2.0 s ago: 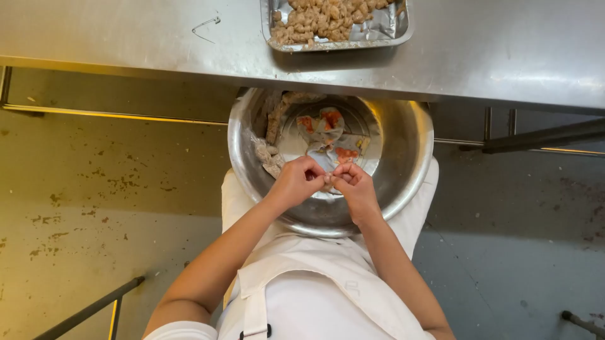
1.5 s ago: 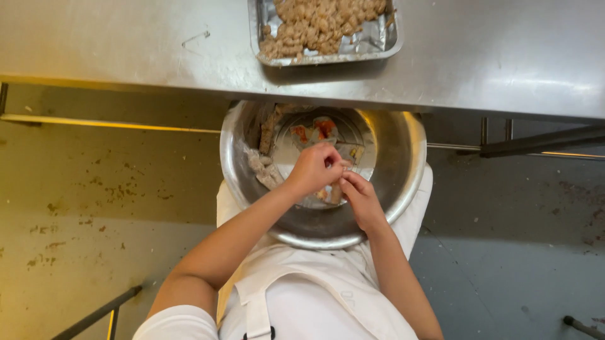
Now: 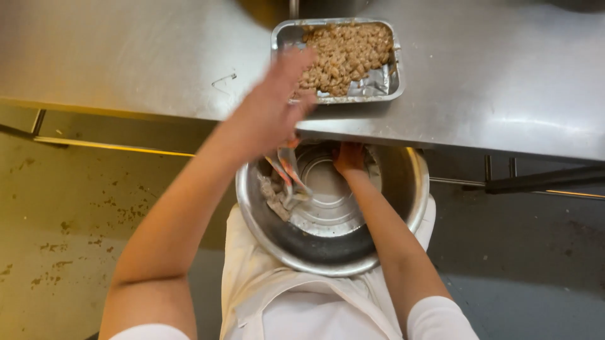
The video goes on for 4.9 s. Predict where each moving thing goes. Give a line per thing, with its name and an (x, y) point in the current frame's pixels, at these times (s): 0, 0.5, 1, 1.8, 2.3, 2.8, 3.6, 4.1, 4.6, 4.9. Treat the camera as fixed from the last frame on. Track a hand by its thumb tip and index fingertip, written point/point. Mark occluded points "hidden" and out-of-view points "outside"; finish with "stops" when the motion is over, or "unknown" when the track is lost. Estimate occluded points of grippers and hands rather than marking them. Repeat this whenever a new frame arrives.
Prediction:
stained white and orange cloth: (287, 172) (287, 172) (287, 172) (287, 172) (287, 172) (287, 172) (287, 172) (287, 172) (293, 163) (344, 210)
small sausage in clear casing: hidden (326, 192) (325, 225) (387, 218) (348, 201) (316, 206) (327, 221) (331, 217) (351, 225) (341, 229)
left hand: (315, 101)/(319, 55) (324, 169)/(328, 172) (306, 159)/(311, 163) (320, 105)/(319, 115) (308, 184)/(303, 145) (314, 181)/(319, 192) (320, 209)/(320, 206) (327, 215)/(325, 215) (316, 187)/(319, 181) (357, 202)/(352, 209)
right hand: (334, 151)/(344, 139) (345, 160)/(333, 153) (329, 204)/(323, 210) (390, 202)/(382, 213) (341, 192)/(340, 192) (332, 187)/(327, 191) (326, 210)/(328, 203) (332, 216)/(328, 213) (358, 207)/(351, 208) (355, 210)/(352, 216)

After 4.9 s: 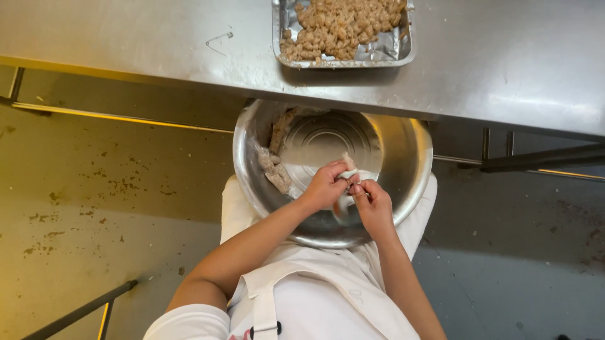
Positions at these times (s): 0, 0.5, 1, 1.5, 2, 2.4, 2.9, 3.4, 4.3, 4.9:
stained white and orange cloth: (348, 184) (335, 151) stops
small sausage in clear casing: (340, 205) (352, 175) hidden hidden hidden hidden hidden hidden hidden hidden
small sausage in clear casing: hidden hidden hidden (300, 183) (323, 194) (356, 186) (388, 201) (330, 157) (334, 196) (345, 199)
left hand: (358, 177)/(353, 184) (357, 195)/(363, 162) (308, 118)/(315, 104) (288, 132)/(297, 139) (316, 177)/(329, 161) (345, 182)/(341, 179) (327, 89)/(345, 53) (334, 166)/(339, 178) (327, 193)/(327, 191) (347, 181)/(348, 179)
right hand: (356, 186)/(352, 191) (373, 173)/(368, 165) (279, 127)/(281, 124) (295, 159)/(288, 159) (319, 172)/(312, 182) (356, 185)/(352, 193) (391, 184)/(380, 195) (352, 151)/(345, 151) (335, 193)/(339, 187) (346, 187)/(342, 185)

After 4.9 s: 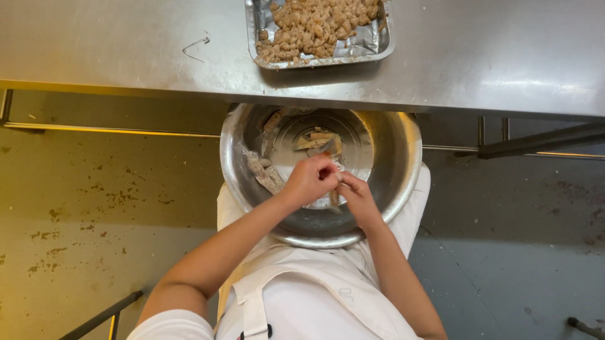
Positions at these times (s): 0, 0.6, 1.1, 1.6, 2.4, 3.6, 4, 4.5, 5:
stained white and orange cloth: (320, 144) (328, 189) (317, 197) (295, 185) stops
small sausage in clear casing: (335, 196) (347, 192) (349, 198) hidden hidden hidden hidden hidden hidden
small sausage in clear casing: hidden hidden hidden hidden hidden (303, 196) (304, 204) (317, 193) (387, 192)
left hand: (335, 178)/(336, 175) (346, 167)/(343, 167) (325, 168)/(332, 149) unknown
right hand: (335, 184)/(331, 182) (346, 178)/(341, 178) (355, 185)/(348, 183) (393, 56)/(397, 49) (384, 46)/(389, 51) (302, 169)/(291, 172) (305, 184)/(296, 190) (316, 188)/(316, 192) (387, 175)/(376, 183)

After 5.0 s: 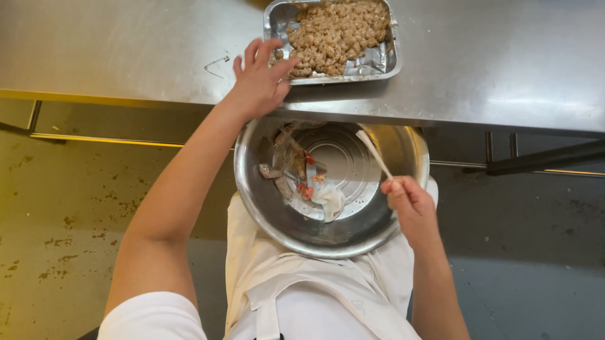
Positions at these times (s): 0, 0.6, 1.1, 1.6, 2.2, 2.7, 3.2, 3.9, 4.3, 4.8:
stained white and orange cloth: (318, 187) (318, 187) (318, 187) (318, 187) (318, 187) (318, 187) (318, 187) (363, 177) (362, 143) (362, 143)
small sausage in clear casing: (394, 200) (314, 169) (319, 188) (330, 202) (330, 209) (330, 207) (339, 209) (380, 199) (350, 179) hidden
left hand: (283, 85)/(299, 65) (318, 180)/(322, 189) (316, 181)/(319, 167) (326, 206)/(324, 204) (328, 208)/(328, 205) (325, 206)/(328, 203) (330, 180)/(331, 175) (370, 167)/(369, 167) (348, 184)/(357, 166) (310, 166)/(304, 158)
right hand: (395, 184)/(384, 191) (331, 166)/(326, 169) (333, 184)/(330, 181) (333, 202)/(332, 196) (333, 207)/(337, 204) (329, 205)/(335, 201) (343, 194)/(337, 195) (377, 187)/(371, 190) (365, 174)/(363, 169) (315, 162)/(312, 161)

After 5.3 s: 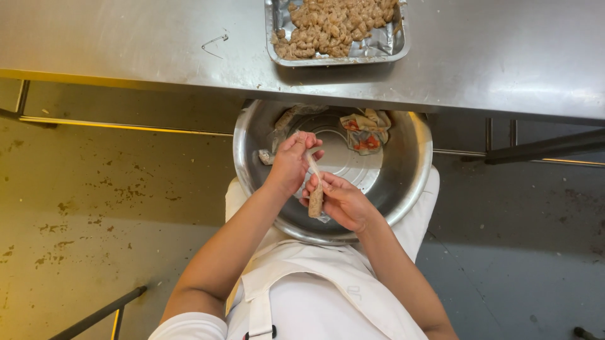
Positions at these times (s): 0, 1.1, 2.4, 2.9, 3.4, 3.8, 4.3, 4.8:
stained white and orange cloth: (365, 130) (365, 130) (365, 130) (365, 130) (365, 130) (377, 152) (338, 185) (323, 171)
small sausage in clear casing: (316, 201) (404, 188) (326, 178) (328, 184) (363, 186) (377, 188) (367, 205) hidden
left hand: (303, 131)/(308, 147) (331, 90)/(332, 88) (325, 175)/(326, 172) (322, 183)/(324, 177) (377, 148)/(376, 142) (378, 172)/(381, 158) (350, 176)/(347, 155) unknown
right hand: (320, 180)/(311, 183) (401, 176)/(390, 183) (330, 174)/(327, 171) (327, 182)/(330, 176) (371, 172)/(365, 171) (385, 171)/(376, 173) (376, 193)/(368, 189) (287, 171)/(283, 167)

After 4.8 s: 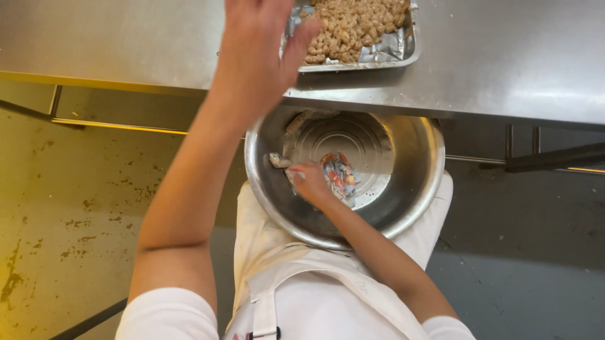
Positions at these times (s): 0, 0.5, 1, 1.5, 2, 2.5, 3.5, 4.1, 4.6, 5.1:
stained white and orange cloth: (338, 177) (338, 177) (338, 177) (338, 177) (338, 177) (338, 177) (338, 177) (338, 177) (338, 177) (363, 190)
small sausage in clear casing: (279, 161) (306, 170) (321, 213) (328, 208) (388, 210) (325, 183) (327, 197) (332, 199) (353, 199) (370, 209)
right hand: (295, 173)/(292, 168) (307, 173)/(303, 165) (322, 187)/(317, 196) (326, 190)/(319, 199) (390, 196)/(384, 209) (329, 178)/(331, 180) (329, 193)/(328, 189) (335, 196)/(336, 192) (362, 183)/(355, 181) (378, 189)/(373, 190)

